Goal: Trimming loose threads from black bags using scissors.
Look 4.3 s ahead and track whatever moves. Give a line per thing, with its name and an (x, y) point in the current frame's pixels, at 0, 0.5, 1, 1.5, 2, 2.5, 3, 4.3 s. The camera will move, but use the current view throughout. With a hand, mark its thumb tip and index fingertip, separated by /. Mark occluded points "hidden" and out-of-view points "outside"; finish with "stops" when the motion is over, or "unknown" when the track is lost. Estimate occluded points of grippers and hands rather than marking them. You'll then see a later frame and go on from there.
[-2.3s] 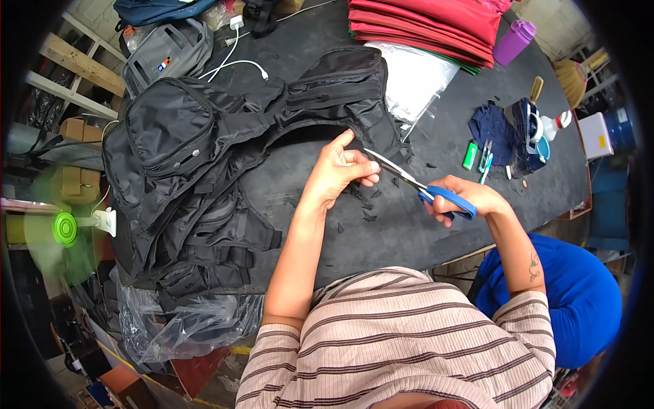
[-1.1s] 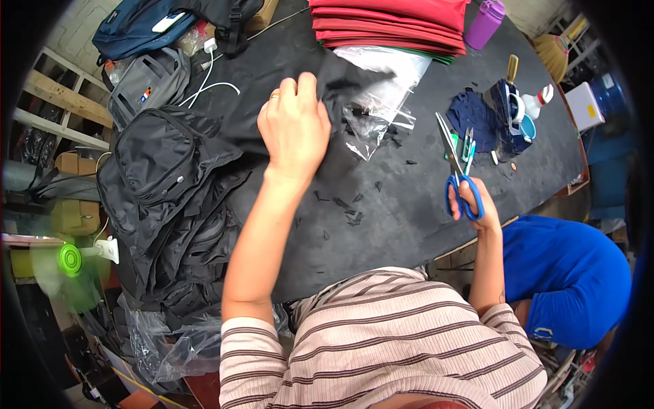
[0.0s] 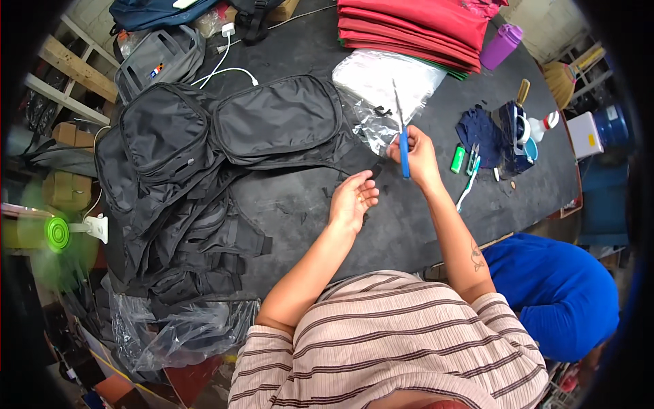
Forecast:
blue-handled scissors: (403, 138) (408, 134) (412, 140) (425, 133) (423, 131) (417, 195) (416, 194) (405, 199)
left hand: (362, 175)/(369, 177) (360, 153)/(372, 153) (380, 156)/(375, 146) (381, 159)/(375, 143) (383, 160)/(378, 141) (386, 150)/(380, 138) (384, 152)/(380, 141) (382, 154)/(376, 144)
right hand: (388, 151)/(396, 143) (391, 151)/(400, 144) (390, 154)/(402, 146) (397, 146)/(407, 138) (399, 143)/(405, 139) (414, 205)/(408, 210) (415, 208)/(408, 215) (396, 201)/(400, 219)

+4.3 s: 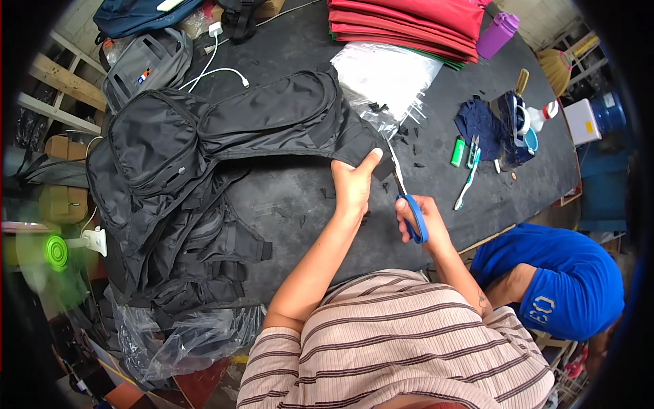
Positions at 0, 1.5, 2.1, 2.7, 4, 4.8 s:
blue-handled scissors: (405, 196) (401, 211) (399, 209) (460, 130) stops
black bag: (281, 119) (276, 121) (277, 122) (286, 109) (160, 136) (160, 136)
clear plastic bag: (382, 102) (382, 102) (382, 102) (382, 102) (358, 114) (370, 120)
left hand: (378, 151)/(372, 141) (348, 193)/(332, 182) (351, 193)/(336, 178) (305, 138)/(277, 110) (322, 129)/(328, 118) (340, 113)/(334, 105)
right hand: (396, 200)/(401, 217) (409, 229)/(418, 230) (395, 227)/(412, 226) (458, 142)/(469, 141) (392, 178)/(396, 148) (407, 192)/(422, 163)

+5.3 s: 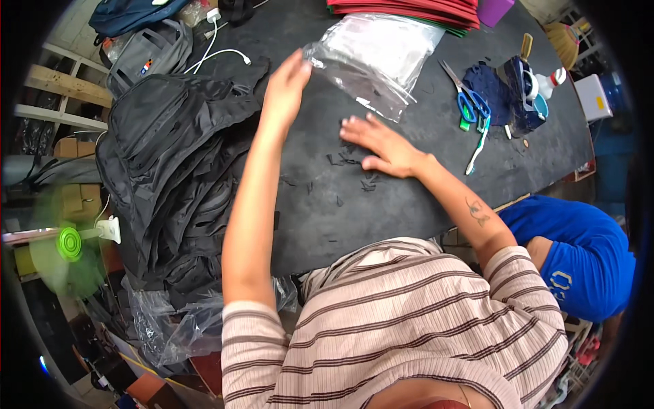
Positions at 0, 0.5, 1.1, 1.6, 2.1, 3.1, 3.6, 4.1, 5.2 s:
black bag: (163, 118) (163, 118) (163, 118) (163, 118) (163, 118) (163, 118) (163, 118) (163, 118) (309, 81)
clear plastic bag: (363, 78) (363, 55) (361, 80) (362, 82) (368, 81) (380, 56) stops
black fabric scraps: (360, 164) (410, 160) (410, 160) (410, 160) (410, 160) (419, 200) hidden hidden hidden
left hand: (304, 69)/(296, 60) (370, 197)/(319, 161) (354, 83)/(355, 81) (346, 124)/(313, 96) (386, 141)/(386, 124) (349, 158)/(346, 131) (276, 196)/(276, 184) (176, 125)/(152, 112) (365, 69)/(366, 63)
right hand: (362, 161)/(349, 129) (381, 82)/(378, 77) (371, 74)/(365, 71) (405, 120)/(397, 106) (407, 120)/(408, 116) (413, 185)/(411, 152) (441, 237)/(440, 222) (460, 199)/(460, 202) (475, 118)/(476, 115)

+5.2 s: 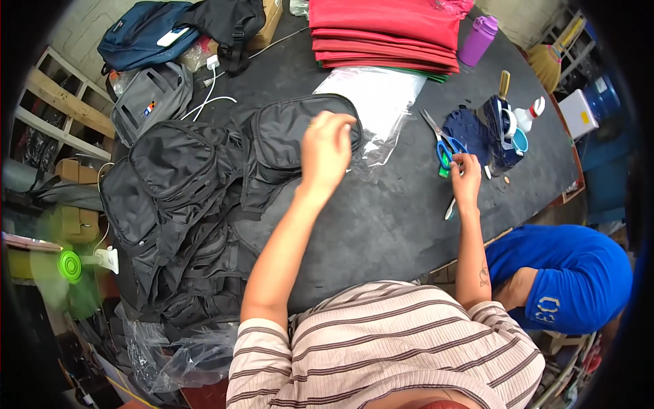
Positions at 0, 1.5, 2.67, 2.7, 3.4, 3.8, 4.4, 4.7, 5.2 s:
black bag: (296, 138) (307, 147) (317, 165) (319, 165) (319, 166) (319, 164) (317, 119) (335, 146) (333, 148)
small green thread snips: (459, 166) (386, 162) (396, 163) (397, 165) (389, 197) (399, 170) (422, 159) (451, 177) (443, 192)
left hand: (345, 129)/(346, 123) (350, 161)/(351, 149) (374, 196)/(371, 199) (374, 196)/(371, 201) (373, 199)/(369, 203) (272, 143)/(265, 138) (331, 166)/(330, 159) (306, 204)/(309, 196) (282, 199)/(286, 205)
right hand: (455, 162)/(456, 158) (387, 166)/(397, 148) (385, 174)/(393, 170) (386, 176)/(392, 172) (391, 206)/(396, 198) (387, 174)/(398, 158) (432, 137)/(422, 135) (442, 173)/(445, 168) (356, 197)/(347, 176)

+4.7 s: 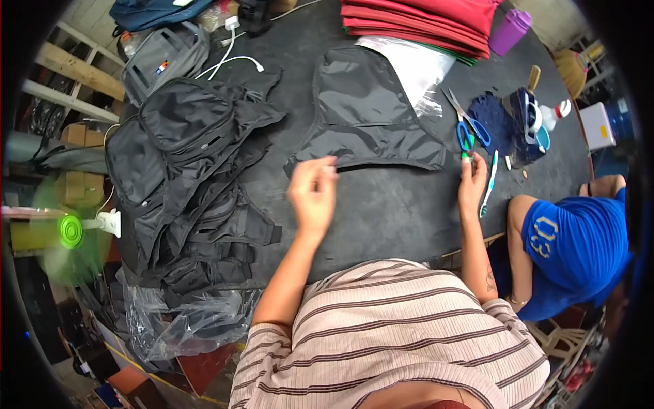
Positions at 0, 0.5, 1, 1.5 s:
black bag: (363, 115) (361, 116) (359, 88) (384, 101)
small green thread snips: (473, 164) (468, 177) (468, 177) hidden
left hand: (326, 172)/(329, 163) (301, 164)/(305, 171) (368, 110)/(342, 117) (345, 98)/(338, 79)
right hand: (464, 158)/(468, 154) (377, 170)/(371, 147) (394, 102)/(388, 85) (434, 103)/(454, 85)

